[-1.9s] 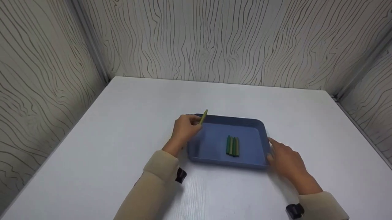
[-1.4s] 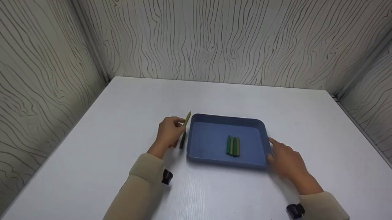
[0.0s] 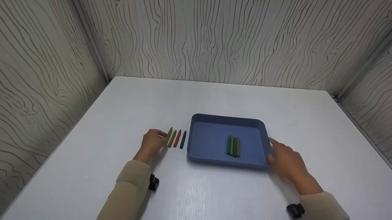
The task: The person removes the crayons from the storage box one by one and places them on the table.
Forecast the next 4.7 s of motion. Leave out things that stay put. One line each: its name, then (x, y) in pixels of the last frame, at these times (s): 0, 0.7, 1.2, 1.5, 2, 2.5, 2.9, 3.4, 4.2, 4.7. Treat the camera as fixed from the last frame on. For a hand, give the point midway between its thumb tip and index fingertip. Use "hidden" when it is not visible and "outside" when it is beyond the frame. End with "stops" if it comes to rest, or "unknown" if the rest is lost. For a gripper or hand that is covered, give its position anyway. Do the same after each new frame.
left hand: (172, 142) (170, 143) (166, 138) (166, 134) unknown

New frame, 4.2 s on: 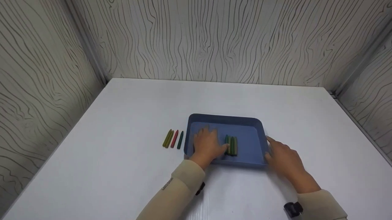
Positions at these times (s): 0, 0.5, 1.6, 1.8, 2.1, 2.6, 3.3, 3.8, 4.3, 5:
green crayon: (226, 142) (226, 142) (227, 143) (227, 143) (227, 143) (221, 135) (198, 123) (178, 123) (165, 129) (162, 136)
left hand: (227, 142) (229, 148) (229, 151) (229, 151) (229, 150) (223, 143) (200, 132) (181, 132) (168, 138) (165, 144)

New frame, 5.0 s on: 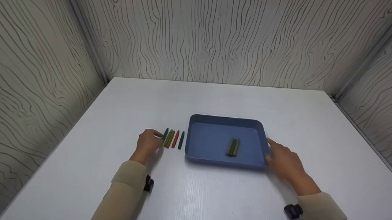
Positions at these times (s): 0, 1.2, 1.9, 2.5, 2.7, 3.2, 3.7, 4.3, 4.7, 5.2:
left hand: (166, 144) (162, 135) (175, 128) (196, 127) (202, 129) (218, 134) (226, 140) (231, 149) (231, 152) (231, 155)

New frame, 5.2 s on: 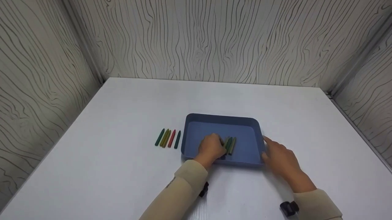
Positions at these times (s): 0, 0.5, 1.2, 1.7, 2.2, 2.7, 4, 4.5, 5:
olive green crayon: (225, 144) (224, 140) (206, 125) (183, 122) (164, 126) (157, 132) (157, 137) stops
left hand: (227, 153) (225, 148) (208, 134) (185, 132) (167, 135) (159, 140) (157, 142) (156, 135) (165, 130)

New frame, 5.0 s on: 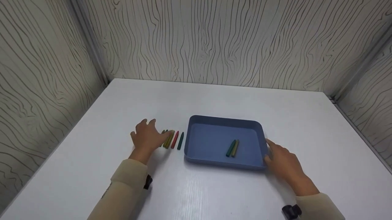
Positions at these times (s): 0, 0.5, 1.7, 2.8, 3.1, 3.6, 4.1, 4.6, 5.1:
dark green crayon: (231, 148) (231, 148) (231, 148) (232, 147) (233, 147) (232, 142) (222, 132) (204, 124) (181, 123)
left hand: (168, 131) (186, 129) (225, 142) (234, 155) (234, 155) (233, 150) (224, 139) (206, 134) (184, 133)

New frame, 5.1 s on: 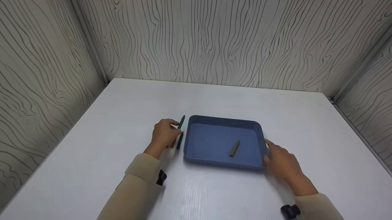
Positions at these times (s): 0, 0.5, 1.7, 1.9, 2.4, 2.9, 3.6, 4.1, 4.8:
dark green crayon: (181, 123) (165, 125) (155, 136) stops
left hand: (184, 132) (169, 135) (158, 145) (158, 145) (157, 139) (161, 132) (185, 130) (206, 132) (226, 141)

